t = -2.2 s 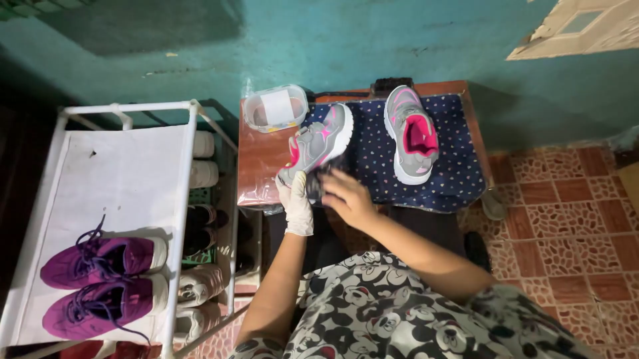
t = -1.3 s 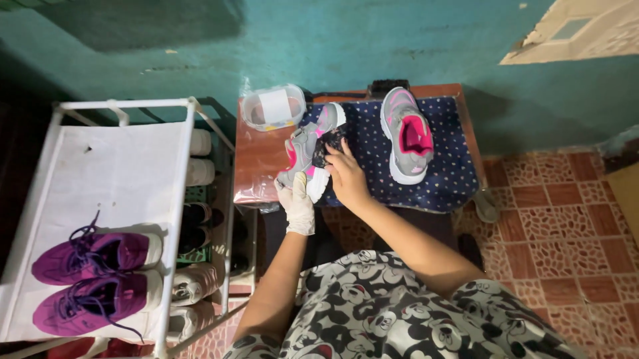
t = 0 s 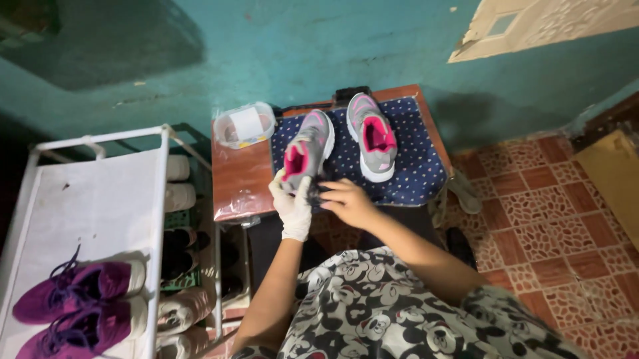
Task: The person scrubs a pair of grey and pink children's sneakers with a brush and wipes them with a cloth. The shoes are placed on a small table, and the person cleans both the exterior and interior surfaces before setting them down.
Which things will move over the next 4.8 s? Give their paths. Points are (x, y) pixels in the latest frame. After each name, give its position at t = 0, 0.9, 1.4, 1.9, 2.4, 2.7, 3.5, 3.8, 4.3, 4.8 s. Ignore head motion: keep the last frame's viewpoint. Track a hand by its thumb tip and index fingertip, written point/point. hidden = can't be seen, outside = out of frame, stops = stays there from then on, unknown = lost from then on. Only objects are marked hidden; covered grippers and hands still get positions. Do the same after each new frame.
black patterned cloth: (316, 191) (382, 124) (423, 160) (400, 126) (457, 163) (443, 164) (388, 166) (383, 75) (396, 137) (393, 173)
left hand: (307, 178)/(283, 172) (391, 173)/(352, 127) (372, 167)/(352, 157) (369, 154)/(354, 153) (392, 157)/(390, 143) (377, 188)/(393, 144) (379, 189)/(356, 142) (378, 186)/(355, 141) (378, 185)/(354, 142) (377, 191)/(355, 139)
right hand: (321, 202)/(319, 195) (384, 131)/(386, 124) (437, 148)/(443, 149) (393, 137)/(401, 130) (497, 128)/(475, 130) (468, 134)/(454, 136) (388, 172)/(387, 164) (387, 83)/(385, 73) (382, 172)/(370, 160) (386, 180)/(385, 171)

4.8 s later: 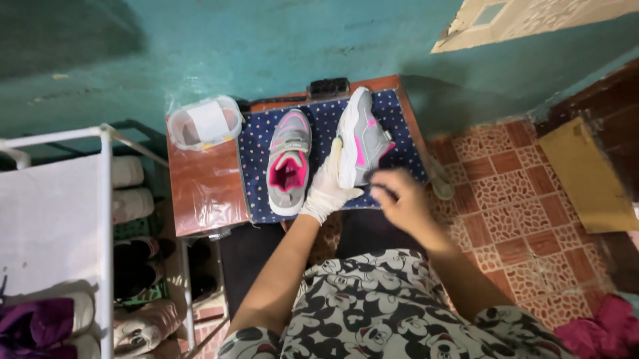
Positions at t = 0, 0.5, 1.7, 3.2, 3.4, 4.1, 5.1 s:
grey and pink sneaker: (361, 138) (359, 133) (362, 138) (379, 156) (372, 142) (368, 152) (354, 160)
black patterned cloth: (377, 182) (371, 156) (368, 188) (404, 165) (385, 207) (384, 149) (462, 120)
left hand: (359, 196)/(335, 139) (354, 188)/(335, 140) (357, 199)/(353, 148) (393, 185)/(360, 136) (383, 169)/(340, 118) (379, 184)/(343, 139) (363, 195)/(320, 145)
right hand: (370, 189)/(369, 180) (346, 182)/(336, 172) (372, 199)/(363, 193) (406, 180)/(392, 195) (390, 183)/(388, 188) (381, 148)/(377, 169) (498, 96)/(473, 99)

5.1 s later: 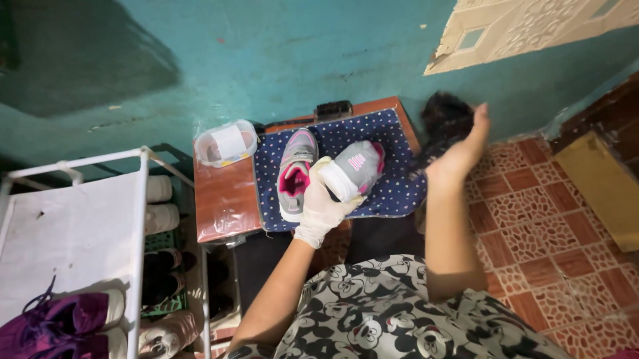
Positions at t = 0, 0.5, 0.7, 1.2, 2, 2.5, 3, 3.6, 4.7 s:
grey and pink sneaker: (353, 170) (358, 174) (348, 173) (344, 181) (324, 153) (346, 171) (346, 172) (346, 172) (374, 143)
black patterned cloth: (442, 127) (368, 151) (451, 134) (373, 156) (390, 160) (370, 175) (404, 126) (355, 139) (385, 166)
left hand: (363, 200)/(324, 158) (365, 205)/(332, 156) (358, 205)/(321, 158) (334, 163)/(331, 165) (346, 174)/(291, 151) (360, 214)/(326, 178) (363, 212)/(328, 164) (364, 203)/(345, 185) (309, 188)/(310, 172)
right hand: (468, 104)/(450, 108) (376, 129)/(378, 137) (480, 99)/(466, 107) (386, 122)/(375, 133) (416, 134)/(407, 148) (372, 164)/(371, 159) (417, 109)/(408, 109) (354, 135)/(355, 132) (374, 176)/(377, 155)

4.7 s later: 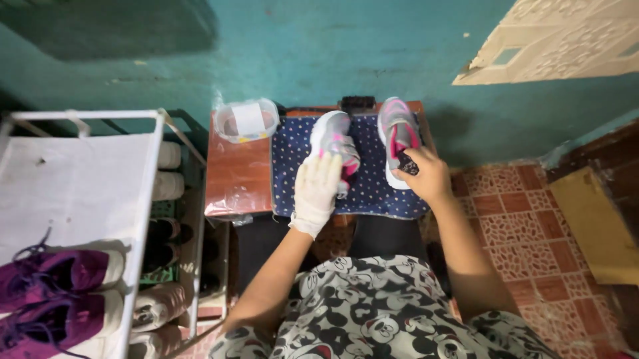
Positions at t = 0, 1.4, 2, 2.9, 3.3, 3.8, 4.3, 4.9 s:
grey and pink sneaker: (333, 148) (337, 156) (336, 155) (327, 160) (326, 157) (320, 156) (320, 153) (315, 153)
black patterned cloth: (407, 164) (371, 148) (348, 135) (397, 178) (321, 134) (349, 177) (335, 121) (336, 191)
left hand: (334, 173)/(339, 157) (344, 207)/(321, 159) (342, 204)/(319, 161) (334, 195)/(304, 170) (335, 188)/(294, 146) (314, 183)/(284, 151) (314, 177)/(288, 151) (299, 166)/(281, 150)
right hand: (394, 172)/(402, 151) (372, 136)/(372, 134) (332, 161)/(324, 154) (410, 149)/(406, 141) (327, 143)/(322, 135) (357, 168)/(356, 160) (334, 139)/(329, 130) (331, 208)/(326, 197)

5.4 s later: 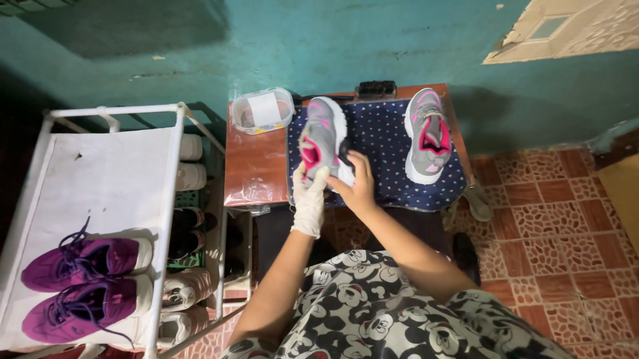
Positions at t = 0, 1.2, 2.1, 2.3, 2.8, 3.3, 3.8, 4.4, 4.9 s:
black patterned cloth: (346, 153) (351, 190) (349, 157) (368, 129) (329, 147) (323, 199) (328, 144) (352, 120) (371, 194)
left hand: (328, 165)/(309, 160) (327, 168)/(312, 157) (317, 159)/(310, 155) (310, 156)/(308, 156) (304, 150)/(305, 160) (296, 142)/(300, 153) (297, 136)/(297, 144) (302, 146)/(304, 156) (324, 140)/(318, 138)
right hand: (326, 177)/(346, 153) (352, 207)/(348, 203) (344, 167)/(341, 156) (372, 109)/(373, 101) (329, 161)/(327, 147) (333, 211)/(327, 199) (325, 155)/(328, 144) (338, 134)/(338, 120) (367, 182)/(364, 173)

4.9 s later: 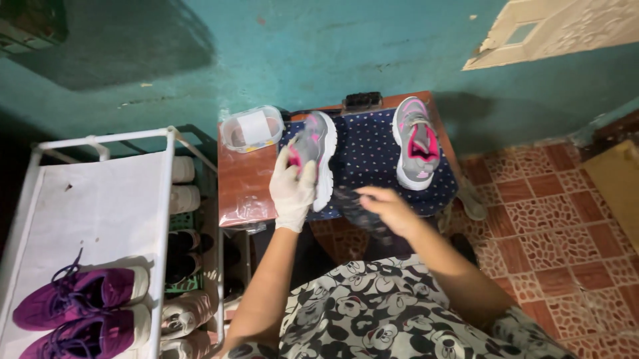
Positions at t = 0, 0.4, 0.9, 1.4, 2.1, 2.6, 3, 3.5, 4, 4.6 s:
grey and pink sneaker: (313, 156) (325, 152) (322, 147) (318, 153) (317, 152) (320, 156) (317, 155) (313, 166) (317, 156) (316, 154)
grey and pink sneaker: (416, 143) (412, 142) (364, 143) (356, 151) (355, 152) (358, 153) (359, 165) (358, 157) stops
black patterned cloth: (361, 211) (429, 172) (388, 177) (418, 119) (377, 146) (380, 95) (344, 126) (320, 127) (382, 66) (354, 111)
left hand: (310, 161)/(304, 159) (343, 187)/(330, 172) (337, 190)/(324, 182) (371, 199)/(357, 155) (365, 184)/(340, 154) (364, 196)/(357, 172) (361, 195)/(353, 181) stops
right hand: (356, 200)/(352, 191) (411, 176)/(424, 149) (361, 184)/(377, 169) (412, 98)/(419, 85) (376, 141)/(373, 139) (380, 120)/(384, 103) (338, 138)/(344, 130) (304, 155)/(305, 143) (388, 58)/(386, 59) (358, 121)/(358, 120)

